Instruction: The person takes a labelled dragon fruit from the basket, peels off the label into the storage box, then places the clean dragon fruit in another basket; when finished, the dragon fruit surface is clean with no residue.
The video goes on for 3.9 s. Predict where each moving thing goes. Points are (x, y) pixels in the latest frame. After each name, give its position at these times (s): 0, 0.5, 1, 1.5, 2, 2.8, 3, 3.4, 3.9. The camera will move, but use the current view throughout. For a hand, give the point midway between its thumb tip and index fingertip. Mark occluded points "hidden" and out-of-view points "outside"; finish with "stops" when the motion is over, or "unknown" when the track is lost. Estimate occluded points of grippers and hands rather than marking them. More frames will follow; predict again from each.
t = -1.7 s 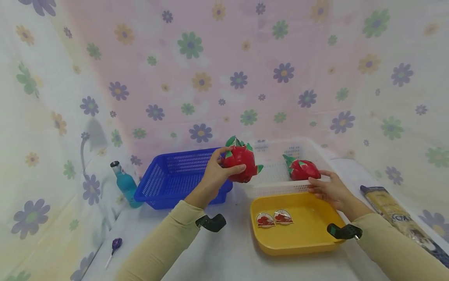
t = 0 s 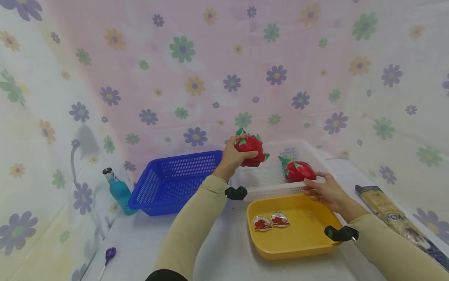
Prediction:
red dragon fruit with green tips: (250, 150) (253, 153) (256, 158) (258, 160) (258, 162) (262, 167) (262, 168) (258, 176) (258, 176)
left hand: (254, 145) (257, 148) (261, 152) (262, 155) (263, 158) (267, 162) (267, 162) (265, 157) (257, 158)

